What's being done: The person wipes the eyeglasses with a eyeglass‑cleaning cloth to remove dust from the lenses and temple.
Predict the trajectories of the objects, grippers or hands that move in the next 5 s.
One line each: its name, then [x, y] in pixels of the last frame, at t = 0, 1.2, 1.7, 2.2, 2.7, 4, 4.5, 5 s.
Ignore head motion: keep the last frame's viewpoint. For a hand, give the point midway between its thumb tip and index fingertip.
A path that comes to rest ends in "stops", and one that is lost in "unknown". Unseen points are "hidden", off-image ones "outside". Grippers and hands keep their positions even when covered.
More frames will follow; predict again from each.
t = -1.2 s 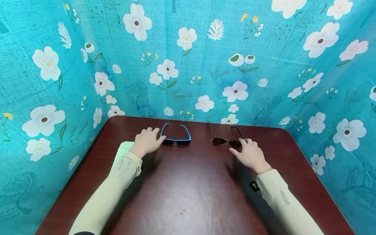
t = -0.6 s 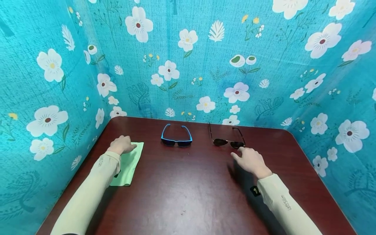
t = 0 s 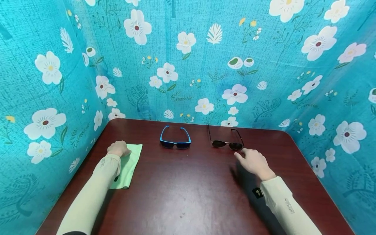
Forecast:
light green cleaning cloth: [126, 166] [126, 165] [130, 162] [142, 151] [153, 147] [166, 147] [168, 148] [171, 150]
dark metal-framed aviator sunglasses: [227, 142] [227, 142] [227, 142] [227, 142] [227, 142] [222, 142] [222, 135] [223, 132]
left hand: [129, 152] [133, 147] [138, 145] [146, 139] [157, 134] [170, 137] [171, 138] [173, 138]
right hand: [240, 154] [243, 155] [245, 156] [249, 153] [250, 147] [242, 146] [241, 142] [245, 141]

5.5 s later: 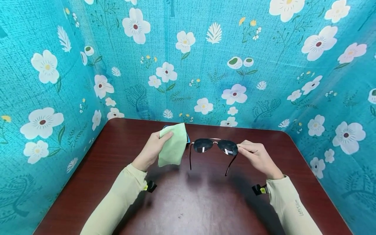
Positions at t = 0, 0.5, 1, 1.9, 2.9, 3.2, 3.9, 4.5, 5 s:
light green cleaning cloth: [173, 144] [188, 149] [194, 155] [200, 154] [201, 152] [193, 152] [199, 149] [198, 148] [192, 151]
left hand: [177, 134] [201, 143] [203, 155] [207, 157] [209, 156] [201, 151] [207, 152] [208, 150] [202, 146]
right hand: [239, 148] [233, 150] [231, 151] [225, 156] [227, 151] stops

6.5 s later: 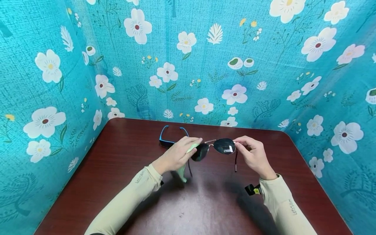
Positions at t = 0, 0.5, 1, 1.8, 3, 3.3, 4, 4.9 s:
light green cleaning cloth: [184, 160] [185, 149] [203, 146] [199, 153] [185, 152] [204, 143] [206, 151] [200, 153]
dark metal-framed aviator sunglasses: [212, 148] [210, 155] [212, 151] [216, 148] [207, 155] [211, 150] [220, 149] [223, 149]
left hand: [202, 144] [189, 139] [214, 146] [219, 161] [193, 139] [214, 142] [225, 159] [225, 158]
right hand: [238, 144] [233, 148] [229, 147] [234, 144] [231, 148] [228, 147] stops

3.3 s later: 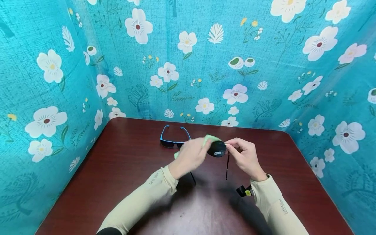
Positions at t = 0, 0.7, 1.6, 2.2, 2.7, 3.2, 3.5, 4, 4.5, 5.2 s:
light green cleaning cloth: [204, 142] [207, 150] [201, 152] [202, 152] [202, 150] [186, 157] [187, 152] [187, 159] stops
dark metal-framed aviator sunglasses: [211, 150] [221, 149] [224, 149] [225, 150] [225, 147] [219, 144] [218, 143] [220, 143] [224, 141] [223, 142]
left hand: [215, 142] [226, 159] [225, 158] [227, 158] [225, 156] [189, 143] [191, 141] [192, 137] [191, 149] [197, 144]
right hand: [229, 146] [233, 144] [230, 145] [232, 144] [234, 142] [246, 140] stops

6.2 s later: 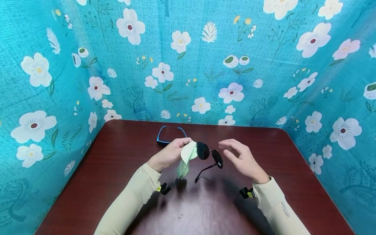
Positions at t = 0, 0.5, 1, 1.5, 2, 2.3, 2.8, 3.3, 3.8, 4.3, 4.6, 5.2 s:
light green cleaning cloth: [186, 158] [190, 159] [187, 160] [180, 163] [178, 167] [181, 168] [184, 166] [179, 167] [178, 168] [179, 166] stops
dark metal-framed aviator sunglasses: [210, 154] [213, 152] [214, 151] [218, 151] [223, 151] [221, 152] [222, 150] [228, 148] [231, 147] [230, 149] [225, 152] [221, 151]
left hand: [198, 149] [201, 150] [201, 150] [196, 155] [192, 157] [195, 158] [199, 156] [190, 155] [190, 157] [193, 153] [194, 147] [196, 149]
right hand: [225, 148] [216, 149] [217, 149] [223, 147] [231, 147] [228, 149] [227, 146] [235, 144] [240, 143] [234, 145] [227, 150] [232, 145]

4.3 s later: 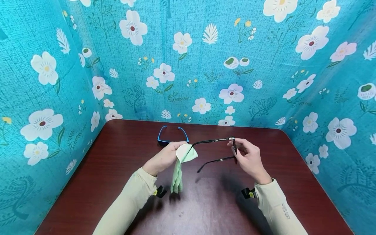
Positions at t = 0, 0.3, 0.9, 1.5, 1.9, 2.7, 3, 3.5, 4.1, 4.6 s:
light green cleaning cloth: [180, 164] [180, 162] [182, 162] [182, 165] [181, 163] [177, 145] [167, 142] [178, 144] [190, 161] [192, 170]
dark metal-framed aviator sunglasses: [230, 149] [226, 151] [222, 151] [218, 153] [217, 155] [231, 144] [235, 142] [223, 151] [219, 149] [217, 151]
left hand: [195, 152] [196, 146] [197, 148] [197, 150] [193, 147] [167, 125] [163, 123] [182, 133] [198, 145] [200, 150]
right hand: [235, 145] [228, 150] [233, 145] [229, 148] [232, 148] [250, 139] [255, 137] [243, 142] [238, 142] [236, 144]

